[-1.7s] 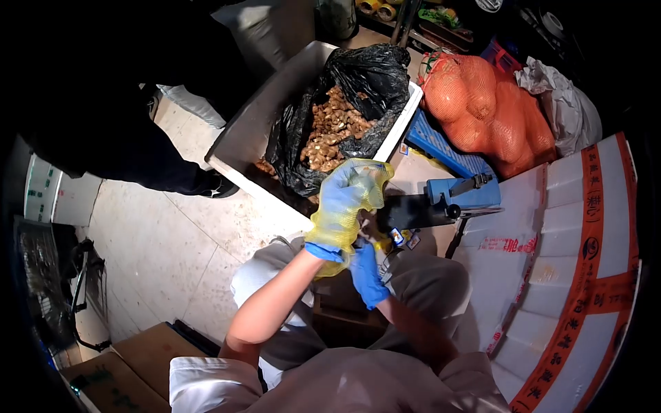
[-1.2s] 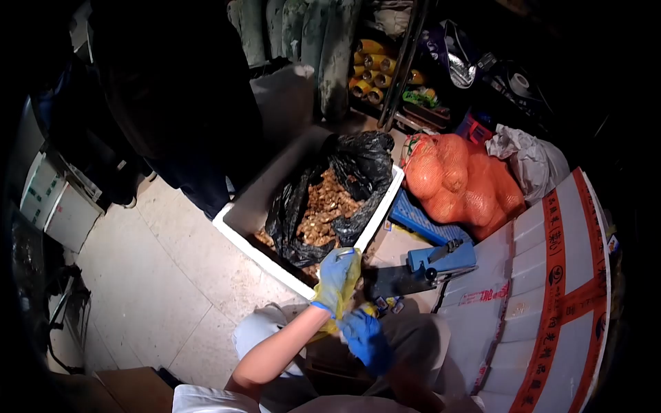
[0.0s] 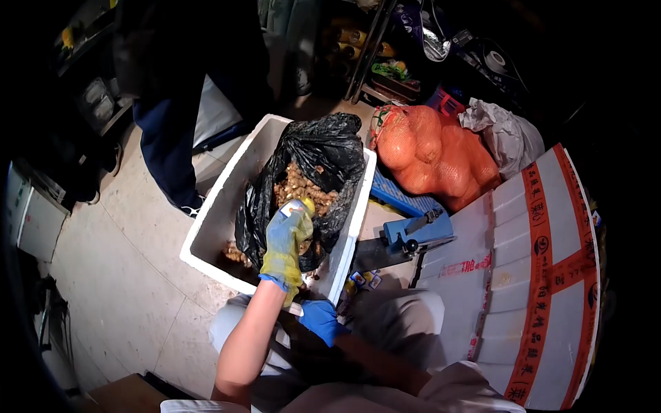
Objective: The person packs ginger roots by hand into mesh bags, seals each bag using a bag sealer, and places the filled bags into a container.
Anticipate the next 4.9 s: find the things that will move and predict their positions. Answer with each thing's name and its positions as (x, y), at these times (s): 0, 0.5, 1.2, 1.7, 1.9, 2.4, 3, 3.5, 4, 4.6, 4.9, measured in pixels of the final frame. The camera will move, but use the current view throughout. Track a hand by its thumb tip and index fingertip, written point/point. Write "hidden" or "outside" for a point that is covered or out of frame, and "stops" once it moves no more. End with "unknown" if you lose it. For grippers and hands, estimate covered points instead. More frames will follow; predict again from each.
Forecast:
yellow mesh bag: (286, 240) (287, 253) (181, 259) (171, 261) (169, 267) (178, 268) (183, 267) (181, 269) (177, 271) (166, 248) (197, 250)
white foam box with loose ginger: (281, 212) (278, 219) (263, 229) stops
black plastic bag of ginger: (302, 186) (302, 186) (302, 186) (302, 186) (302, 186) (287, 208) (288, 206) stops
pale branched ginger root: hidden hidden hidden hidden hidden hidden hidden hidden (220, 242) (224, 211) (235, 187)
left hand: (299, 211)/(304, 206) (299, 221)/(305, 215) (179, 225)/(181, 217) (167, 225)/(168, 223) (173, 237)/(166, 229) (187, 261)/(177, 248) (187, 261)/(179, 251) (189, 266)/(181, 254) (183, 268)/(175, 257) (172, 235)/(177, 215) (221, 234)/(211, 208)
right hand: (297, 316)/(304, 313) (296, 316)/(301, 314) (267, 293)/(257, 282) (292, 334)/(271, 322) (261, 253)/(253, 246) (250, 274)/(255, 274) (271, 247)/(276, 245) (234, 273)/(232, 270) (227, 254)/(229, 253) (231, 217)/(229, 218) (250, 194)/(245, 187)

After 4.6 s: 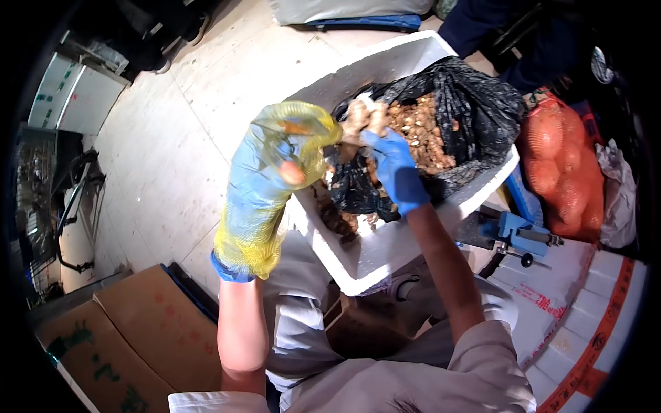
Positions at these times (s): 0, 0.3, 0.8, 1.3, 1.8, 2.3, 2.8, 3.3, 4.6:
yellow mesh bag: (268, 181) (340, 203) (246, 193) (234, 198) (240, 195) (270, 182) (315, 206) (262, 203) (255, 203)
pale branched ginger root: (362, 122) (449, 111) (238, 80) (238, 118) (241, 99) (345, 95) (384, 106) (285, 140) (269, 139)
brown ginger root with sprout: hidden hidden hidden hidden (324, 189) (428, 151) (389, 148) (256, 140) (246, 143)
left hand: (304, 167)/(306, 112) (413, 198)/(389, 125) (205, 121)/(236, 92) (203, 136)/(230, 105) (267, 129)/(234, 103) (291, 110)/(287, 86) (345, 140)/(349, 98) (308, 140)/(293, 115) (241, 137)/(250, 113)
right hand: (370, 135)/(364, 133) (458, 133)/(446, 114) (367, 120)/(353, 117) (338, 182)/(338, 182) (326, 192)/(326, 186) (483, 127)/(460, 117) (417, 88)/(416, 91) (326, 166)/(332, 161) (333, 199)/(326, 195)

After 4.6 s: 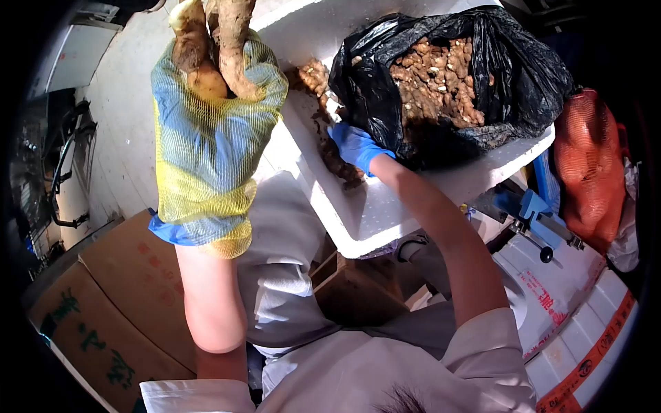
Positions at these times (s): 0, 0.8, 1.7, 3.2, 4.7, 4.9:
yellow mesh bag: (209, 145) (177, 158) (159, 149) (261, 130) (201, 156) (241, 184)
pale branched ginger root: (236, 43) (190, 35) (194, 25) (467, 84) (388, 29) (475, 110)
brown ginger root with sprout: (196, 52) (156, 55) (152, 41) (548, 31) hidden hidden
knobby golden ginger root: (313, 80) (296, 62) (287, 66) hidden hidden hidden
left hand: (182, 42)/(208, 10) (143, 65)/(187, 36) (154, 28)/(159, 3) outside outside (380, 12)/outside
right hand: (339, 138)/(331, 132) (316, 79)/(319, 58) (305, 77)/(307, 76) unknown

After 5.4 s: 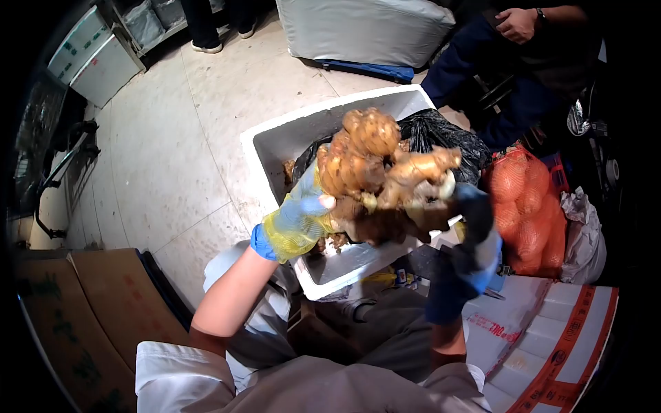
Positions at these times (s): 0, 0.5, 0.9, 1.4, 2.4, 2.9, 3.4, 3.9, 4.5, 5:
yellow mesh bag: (299, 217) (347, 291) (354, 264) (385, 259) (414, 252) (416, 258) (416, 177) (429, 192) (426, 214) (417, 249)
knobby golden ginger root: (356, 153) (403, 320) (405, 302) (403, 291) (406, 248) (407, 250) (413, 160) (428, 173) (427, 194) (411, 225)
left hand: (336, 197)/(353, 149) (377, 321)/(400, 288) (382, 301)/(395, 270) (376, 284)/(392, 258) (386, 273)/(405, 222) (397, 277)/(416, 217) (395, 196)/(389, 153) (417, 206)/(406, 165) (410, 217)/(407, 183) (392, 238)/(395, 201)
right hand: (430, 243)/(469, 197) (354, 261)/(341, 261) (366, 242)/(366, 242) (414, 252)/(406, 237) (457, 245)/(465, 240) (440, 263)/(439, 245) (460, 246)/(447, 241) (429, 244)/(464, 230) (443, 260)/(452, 250) (507, 255)/(507, 245)

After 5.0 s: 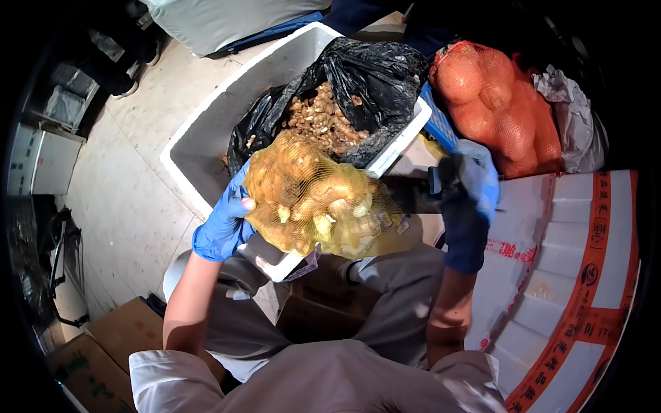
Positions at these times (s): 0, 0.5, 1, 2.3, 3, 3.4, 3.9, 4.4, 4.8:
yellow mesh bag: (315, 198) (331, 211) (333, 236) (406, 212) (438, 230) (500, 306) (458, 259) (430, 222) (440, 185)
knobby golden ginger root: (292, 173) (310, 185) (308, 208) hidden hidden hidden hidden hidden hidden
blue bag sealer with lever: (444, 184) (444, 184) (444, 184) (444, 184) (444, 184) (444, 184) (444, 184) (444, 184) (517, 206)
left hand: (256, 201)/(272, 154) (282, 208)/(296, 170) (269, 221)/(291, 177) (295, 182)/(297, 174) (421, 227)/(426, 207) (514, 282)/(517, 272) (455, 239)/(457, 230) (441, 210)/(435, 207) (446, 181)/(439, 174)
right hand: (456, 162)/(453, 147) (457, 164)/(442, 158) (387, 239)/(384, 205) (434, 195)/(445, 197) (463, 219)/(458, 213) (453, 202)/(415, 187) (481, 250)/(476, 237) (491, 259)/(479, 251) (463, 215)/(477, 203)

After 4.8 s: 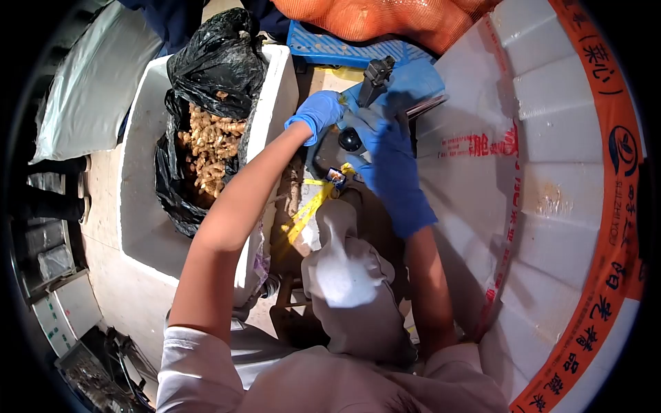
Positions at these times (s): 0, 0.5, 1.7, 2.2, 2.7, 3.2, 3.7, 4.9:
yellow mesh bag: (345, 116) (349, 124) hidden (322, 227) outside hidden hidden hidden
blue bag sealer with lever: (395, 93) (389, 94) (394, 99) (384, 105) stops
left hand: (348, 107)/(338, 104) (345, 107)/(340, 101) (347, 136)/(344, 132) (302, 195)/(304, 188) unknown
right hand: (358, 148)/(365, 120) (304, 174)/(306, 175) (359, 148)/(367, 109) (351, 221)/(354, 187) (329, 361)/(330, 196) unknown

